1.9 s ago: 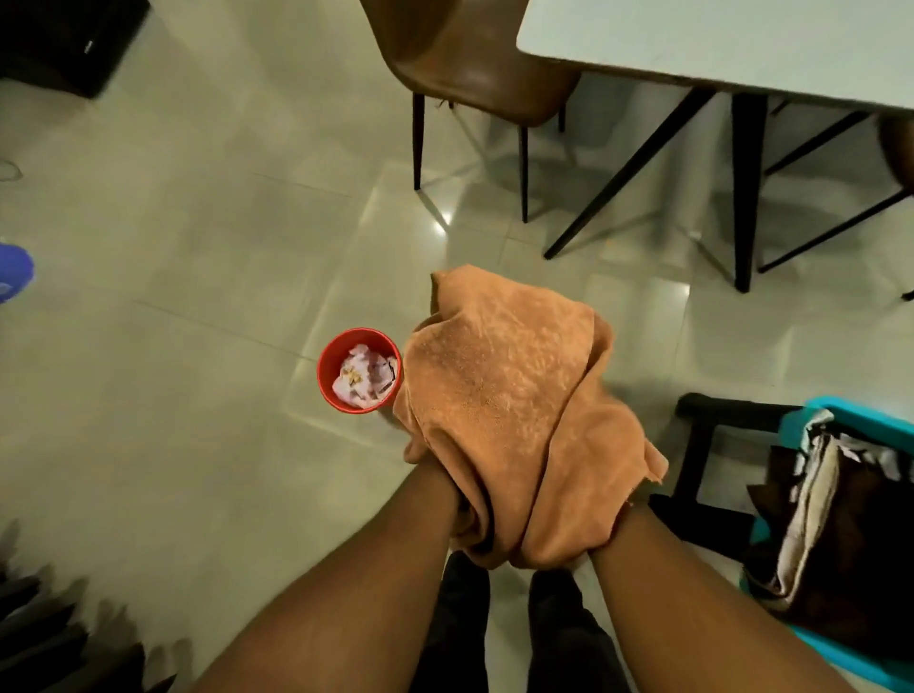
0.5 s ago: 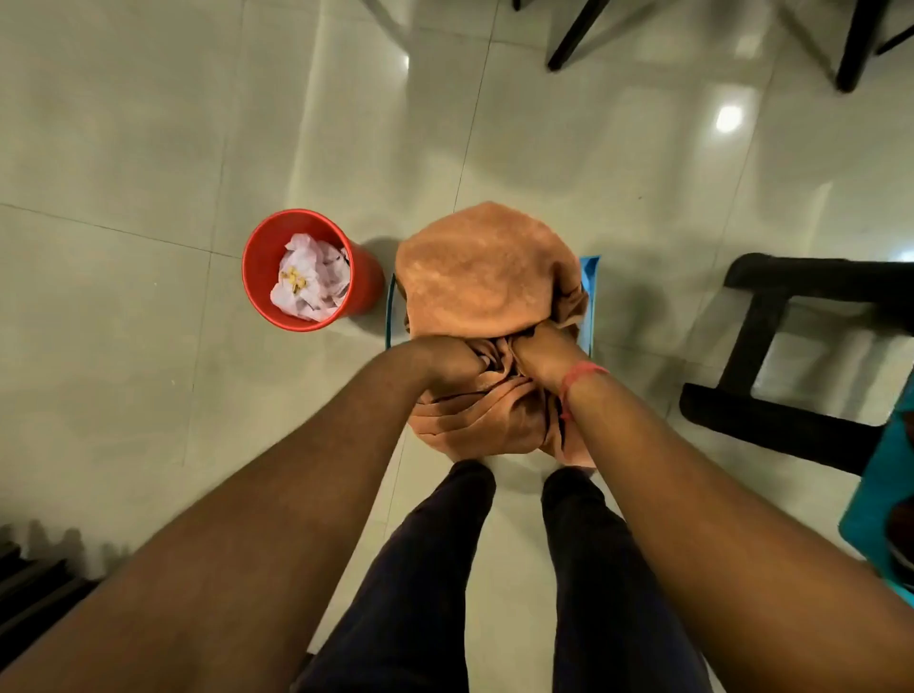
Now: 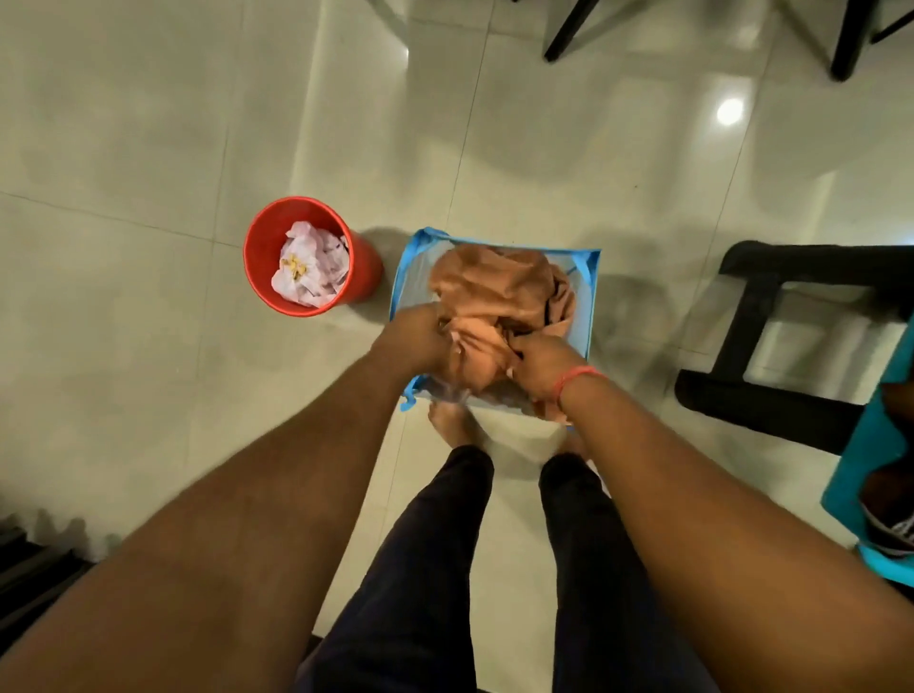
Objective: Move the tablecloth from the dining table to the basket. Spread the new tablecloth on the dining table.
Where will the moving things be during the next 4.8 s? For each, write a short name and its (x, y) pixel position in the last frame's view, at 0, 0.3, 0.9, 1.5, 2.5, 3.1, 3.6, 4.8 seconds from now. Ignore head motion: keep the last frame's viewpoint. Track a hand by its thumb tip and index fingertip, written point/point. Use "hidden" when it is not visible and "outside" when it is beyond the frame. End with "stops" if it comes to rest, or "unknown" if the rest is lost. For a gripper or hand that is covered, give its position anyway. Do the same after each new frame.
brown and white leaf-patterned tablecloth: (891, 493) (891, 493) (891, 493) (891, 493) (891, 493) outside outside hidden
left hand: (453, 338)/(452, 332) (438, 328)/(445, 311) (521, 365)/(500, 299) unknown
right hand: (513, 361)/(505, 356) (531, 316)/(518, 306) (536, 374)/(550, 330) outside outside outside outside unknown

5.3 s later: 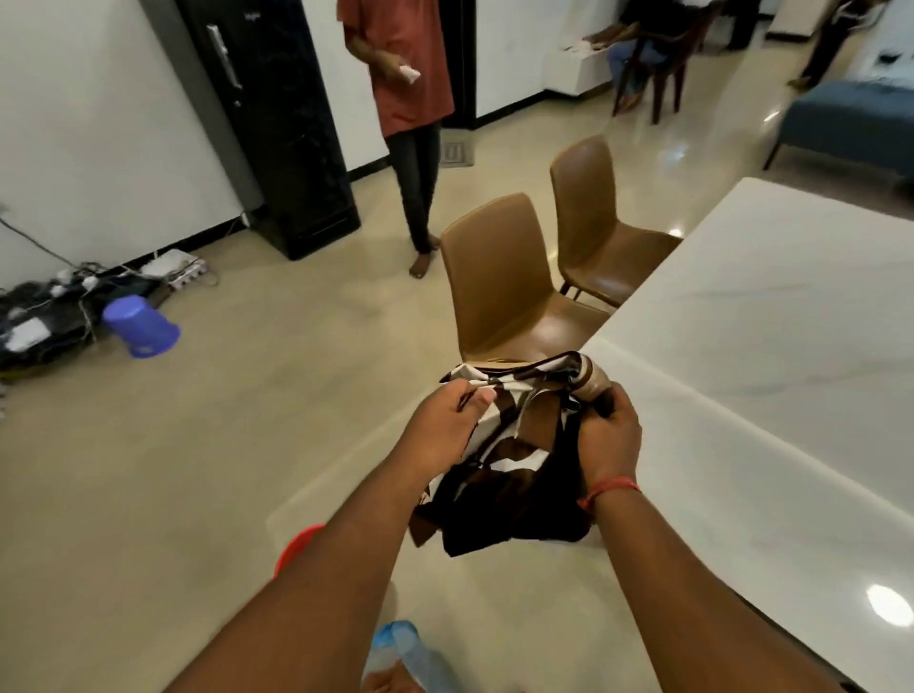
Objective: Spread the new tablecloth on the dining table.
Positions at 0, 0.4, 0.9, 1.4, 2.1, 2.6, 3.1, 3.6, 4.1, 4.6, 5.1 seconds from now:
brown and white leaf-patterned tablecloth: (514, 457) (558, 422) (724, 392) (756, 410) (750, 407) (732, 389) (755, 382) (823, 389) (807, 394) (804, 390) (828, 410)
left hand: (488, 388)/(479, 411) (528, 368)/(519, 362) (764, 313)/(765, 312) (903, 302)/(883, 324) (893, 211)/(859, 256) (845, 183)/(798, 236) outside (834, 241)/(806, 232) outside/(910, 297) (721, 211)/(715, 232) (885, 195)/(886, 210)
right hand: (581, 402)/(574, 386) (633, 364)/(628, 359) (830, 319)/(826, 315) (852, 348)/(860, 316) (821, 296)/(830, 281) (832, 271)/(812, 273) (817, 349)/(824, 344) outside outside outside outside

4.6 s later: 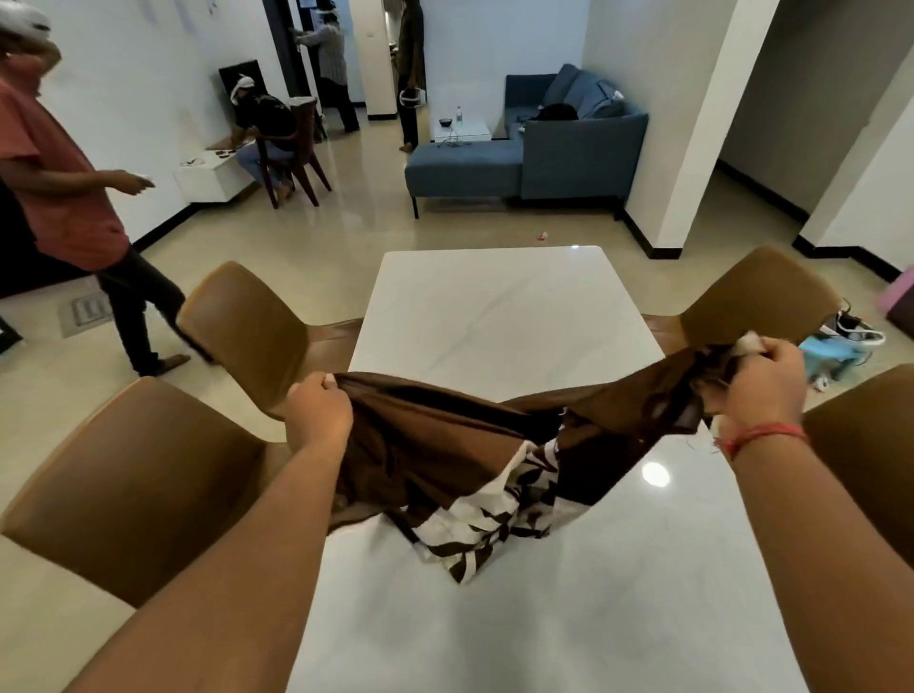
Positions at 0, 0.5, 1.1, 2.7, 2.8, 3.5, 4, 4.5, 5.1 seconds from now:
brown and white leaf-patterned tablecloth: (507, 464) (523, 482) (505, 475) (539, 423) (537, 457) (517, 496) (521, 518) (531, 521) (559, 512)
left hand: (320, 374)/(332, 389) (432, 323)/(444, 334) (314, 308)/(326, 312) (332, 279)/(345, 269) (375, 316)/(387, 309) (395, 377)/(419, 359) (445, 463)/(461, 417) (546, 402)/(552, 409) (516, 391)/(495, 341)
right hand: (749, 354)/(737, 338) (600, 368)/(598, 337) (621, 418)/(629, 412) (711, 254)/(694, 241) (652, 318)/(632, 316) (632, 402)/(626, 406) (551, 470)/(536, 470) (532, 432)/(530, 420) (627, 368)/(601, 352)

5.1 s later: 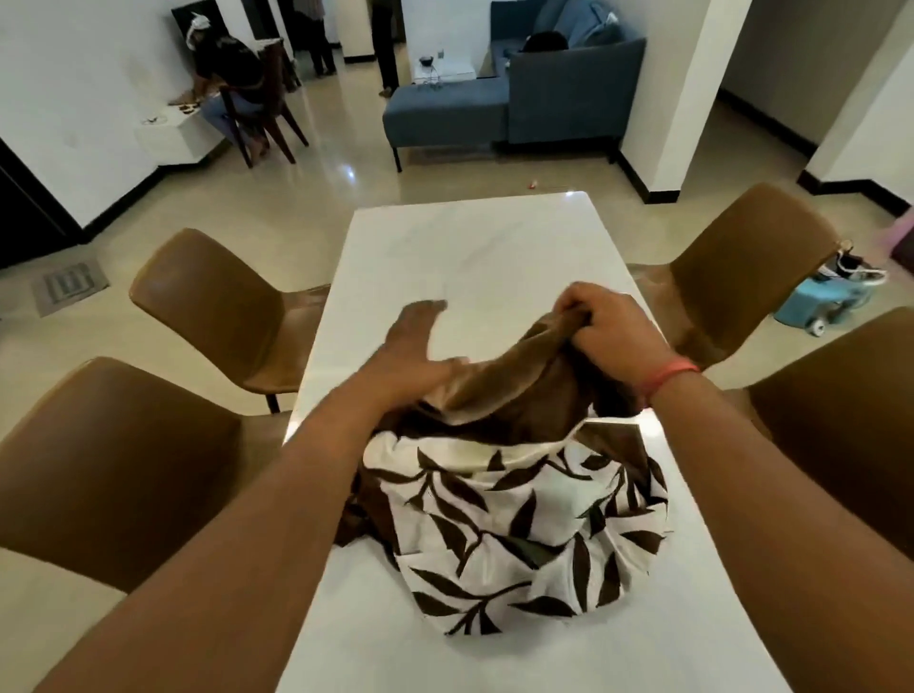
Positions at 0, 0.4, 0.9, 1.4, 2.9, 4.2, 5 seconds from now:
brown and white leaf-patterned tablecloth: (511, 493) (497, 486) (470, 488) (456, 505) (476, 488) (502, 486) (480, 388)
left hand: (465, 363)/(443, 307) (406, 352)/(408, 360) (417, 325)/(423, 325) (385, 310)/(387, 329) (273, 382)/(271, 394) (466, 479)/(465, 475) (427, 471)/(411, 462)
right hand: (587, 333)/(558, 315) (579, 349)/(555, 344) (470, 341)/(470, 342) (440, 409)/(451, 408) (684, 304)/(674, 308) (484, 477)/(476, 475) (546, 498)/(536, 471)

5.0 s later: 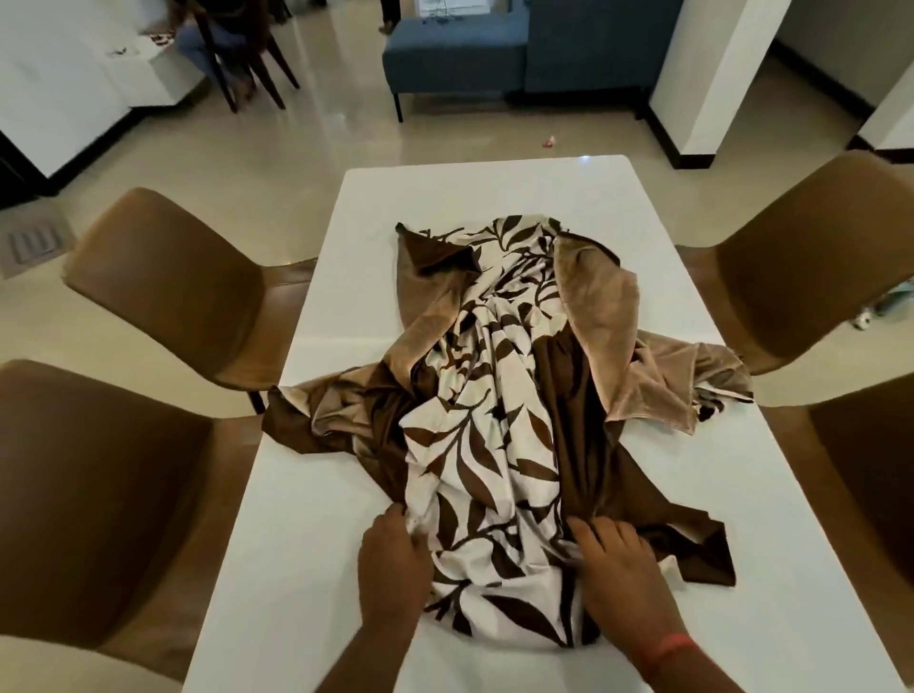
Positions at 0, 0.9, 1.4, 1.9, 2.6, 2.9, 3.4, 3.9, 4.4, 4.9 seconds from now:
brown and white leaf-patterned tablecloth: (500, 421) (611, 495) (589, 536) (555, 556) (501, 589) (490, 560) (508, 549) (552, 605) outside outside
left hand: (430, 534)/(408, 518) (717, 548)/(714, 499) (539, 582)/(550, 552) outside/(884, 651) (485, 666)/(468, 603) (437, 608)/(439, 604) (449, 619)/(461, 611) outside outside outside
right hand: (585, 578)/(571, 537) (583, 568)/(578, 569) (737, 522)/(698, 479) unknown

